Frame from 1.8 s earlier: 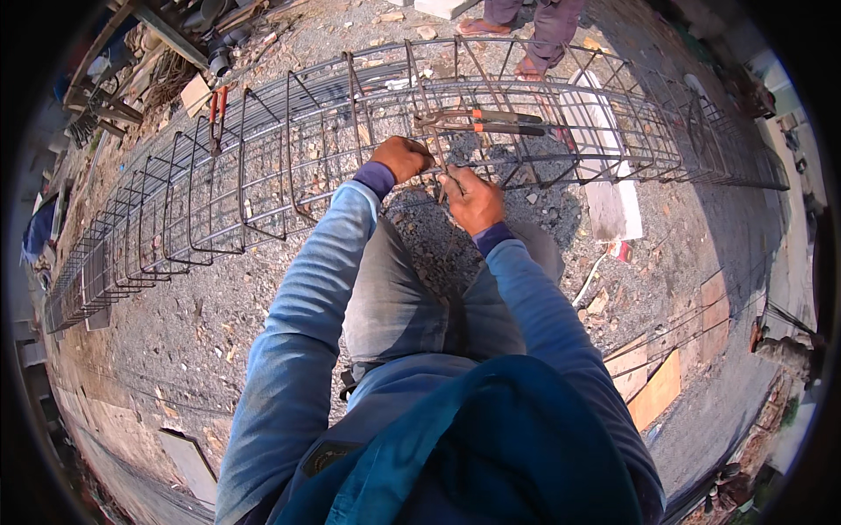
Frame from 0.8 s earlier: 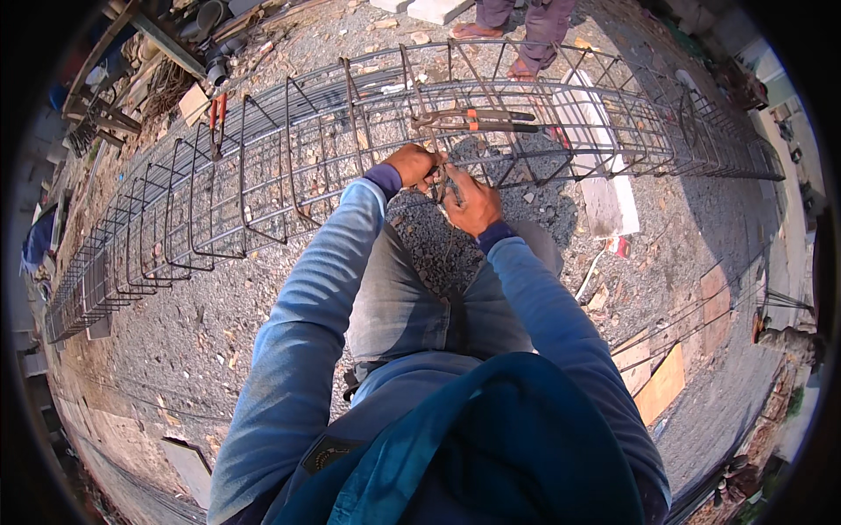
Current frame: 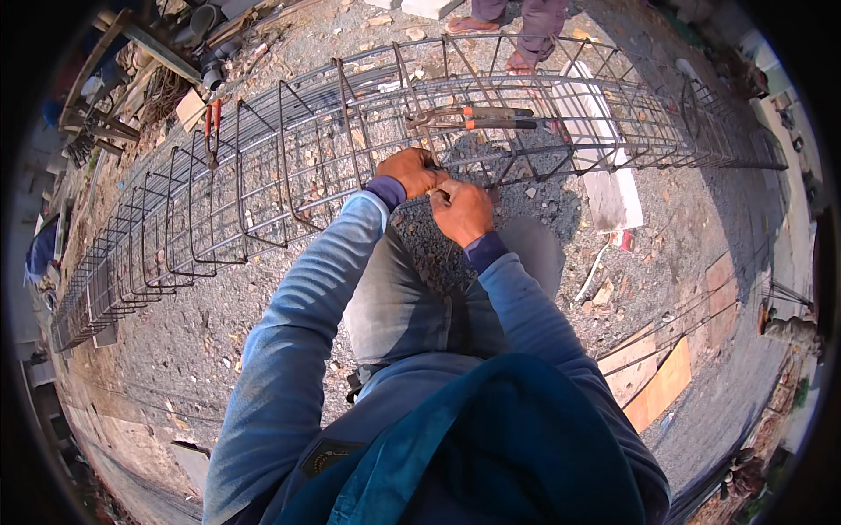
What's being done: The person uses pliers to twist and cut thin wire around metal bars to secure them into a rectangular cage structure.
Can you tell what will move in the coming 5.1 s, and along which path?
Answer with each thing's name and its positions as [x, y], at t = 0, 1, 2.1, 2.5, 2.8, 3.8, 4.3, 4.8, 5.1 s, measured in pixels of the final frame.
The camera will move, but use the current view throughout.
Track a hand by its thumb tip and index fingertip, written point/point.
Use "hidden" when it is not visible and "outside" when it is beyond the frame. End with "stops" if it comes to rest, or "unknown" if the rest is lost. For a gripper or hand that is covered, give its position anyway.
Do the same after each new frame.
pliers with black and orange handles: [469, 118] [458, 115] [486, 231] [481, 229] [486, 229] [473, 232] [447, 243] [459, 240] [462, 241]
right hand: [434, 194]/[439, 194] [486, 119]/[477, 99] [493, 242]/[476, 239] [490, 241]/[471, 240] [487, 237]/[475, 242] [483, 259]/[479, 268] [435, 248]/[444, 245] [460, 246]/[445, 258] [454, 249]/[449, 258]

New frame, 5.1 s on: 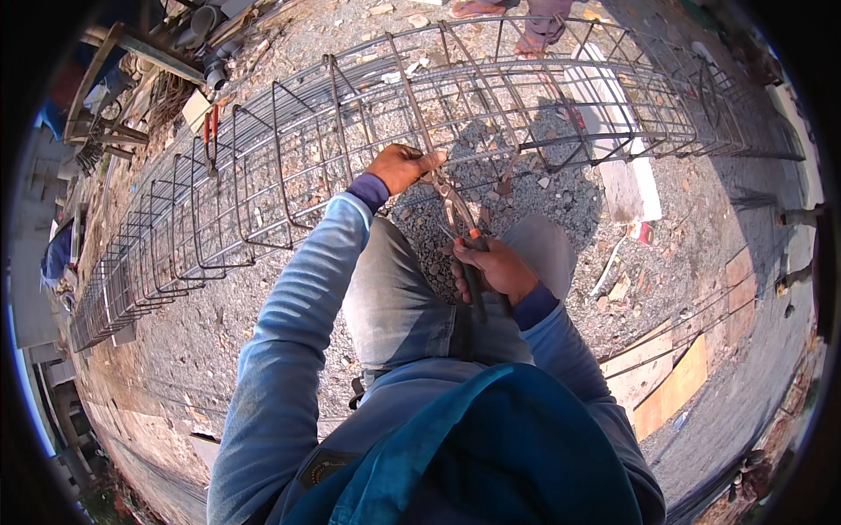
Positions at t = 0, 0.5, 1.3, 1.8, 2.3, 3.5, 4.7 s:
pliers with black and orange handles: [467, 239] [461, 238] [471, 171] [504, 195] [473, 233] [471, 235] [463, 241]
left hand: [448, 156]/[427, 177] [424, 193]/[435, 204] [459, 133]/[485, 149] [483, 166]/[498, 180] [477, 201]/[481, 205] [461, 196]/[473, 207] [465, 191]/[470, 206]
right hand: [457, 248]/[452, 258] [461, 246]/[439, 258] [507, 176]/[496, 147] [535, 238]/[551, 230] [482, 282]/[499, 268] [472, 277]/[481, 268] [451, 294]/[457, 300]

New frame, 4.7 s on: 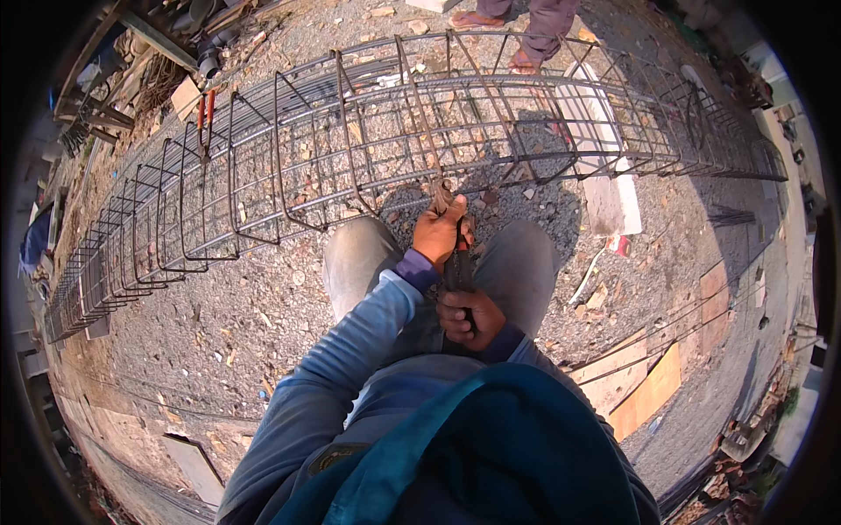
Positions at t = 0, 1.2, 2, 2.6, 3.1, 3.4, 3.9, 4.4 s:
pliers with black and orange handles: [457, 247] [483, 244] [487, 230] [510, 137] [475, 145] stops
small bunch of thin tie wires: hidden [374, 226] [390, 241] [395, 255] [400, 253] [403, 239] [396, 234] [406, 243]
left hand: [460, 198]/[463, 214] [362, 220]/[378, 219] [388, 247]/[397, 246] [392, 257]/[397, 255] [399, 256]/[405, 251] [400, 245]/[402, 239] [396, 239]/[399, 234] [408, 249]/[410, 243]
right hand: [444, 298]/[449, 304] [481, 267]/[486, 243] [489, 255]/[504, 231] [534, 164]/[539, 134] [511, 163]/[504, 131] [434, 241]/[428, 222] [454, 258]/[454, 243] [480, 166]/[478, 131]

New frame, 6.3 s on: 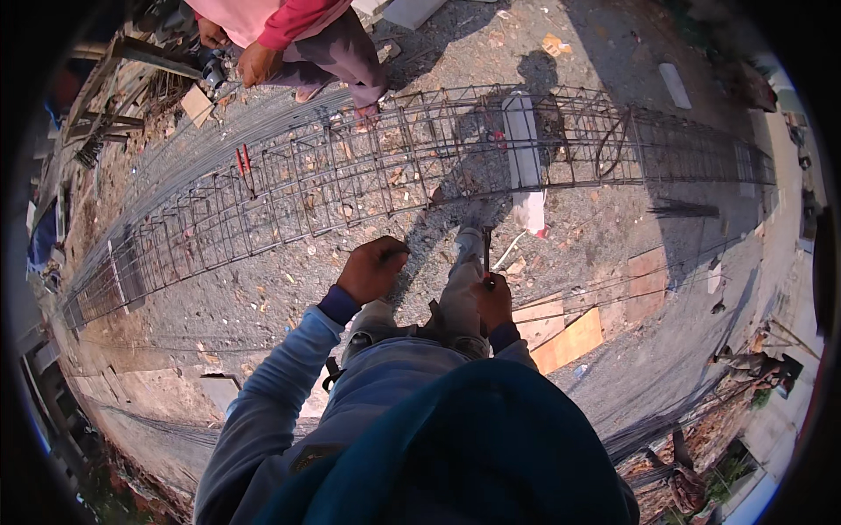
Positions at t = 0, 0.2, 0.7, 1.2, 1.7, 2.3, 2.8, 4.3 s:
pliers with black and orange handles: [486, 256] [516, 220] [533, 162] [550, 162] stops
small bunch of thin tie wires: [398, 252] hidden hidden hidden [447, 176] [347, 225] [450, 162] [626, 134]
left hand: [402, 260]/[403, 254] [437, 232]/[436, 227] [475, 218]/[471, 216] [486, 186]/[484, 184] [449, 172]/[449, 176] [330, 234]/[341, 223] [427, 158]/[443, 147] [595, 89]/[604, 89]
right hand: [472, 284]/[482, 276] [508, 235]/[515, 234] [529, 174]/[538, 172] [516, 176]/[516, 177] [473, 197]/[453, 208] [384, 218]/[375, 226] [488, 194]/[479, 166] [666, 172]/[643, 185]

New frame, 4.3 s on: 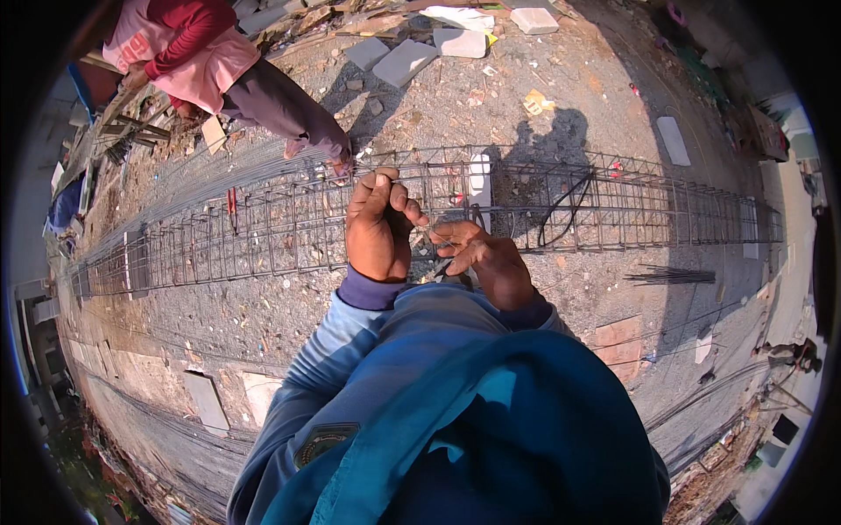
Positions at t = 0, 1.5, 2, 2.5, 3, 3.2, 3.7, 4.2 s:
small bunch of thin tie wires: [415, 217] [449, 177] [439, 144] [427, 131] [355, 123] [361, 132] [362, 136] [288, 177]
left hand: [379, 178]/[394, 174] [445, 179]/[447, 179] [426, 146]/[450, 131] [409, 121]/[431, 121] [338, 111]/[357, 109] [338, 120]/[359, 119] [346, 123]/[365, 137] [274, 172]/[297, 168]
right hand: [480, 250]/[449, 266] [465, 181]/[454, 194] [452, 153]/[441, 164] [436, 168]/[423, 171] [431, 198]/[428, 186] [429, 216]/[425, 208] [446, 202]/[440, 220] [378, 212]/[381, 214]

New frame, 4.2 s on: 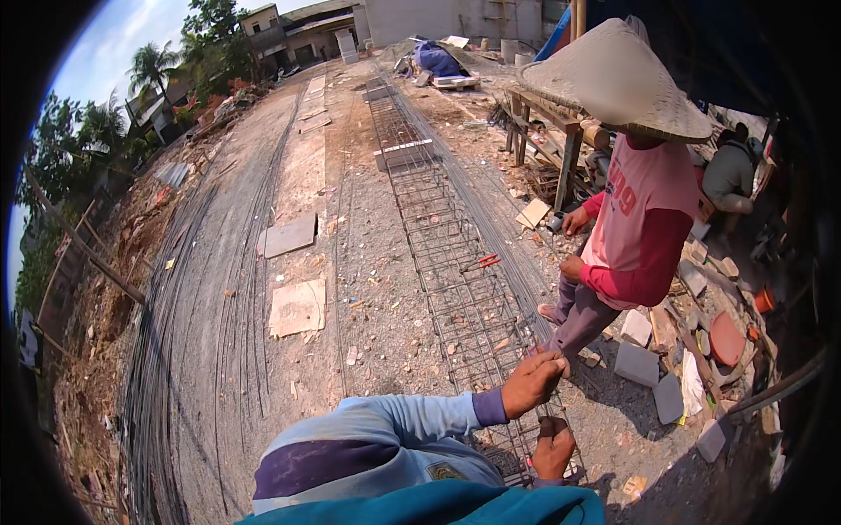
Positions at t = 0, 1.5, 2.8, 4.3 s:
small bunch of thin tie wires: [560, 369] [501, 447] hidden hidden
left hand: [563, 359]/[566, 372] [503, 441]/[501, 450] [509, 454]/[505, 459] [522, 440]/[520, 441]
right hand: [536, 427]/[533, 428] [514, 462]/[515, 460] [517, 451]/[516, 455] [516, 450]/[514, 454]

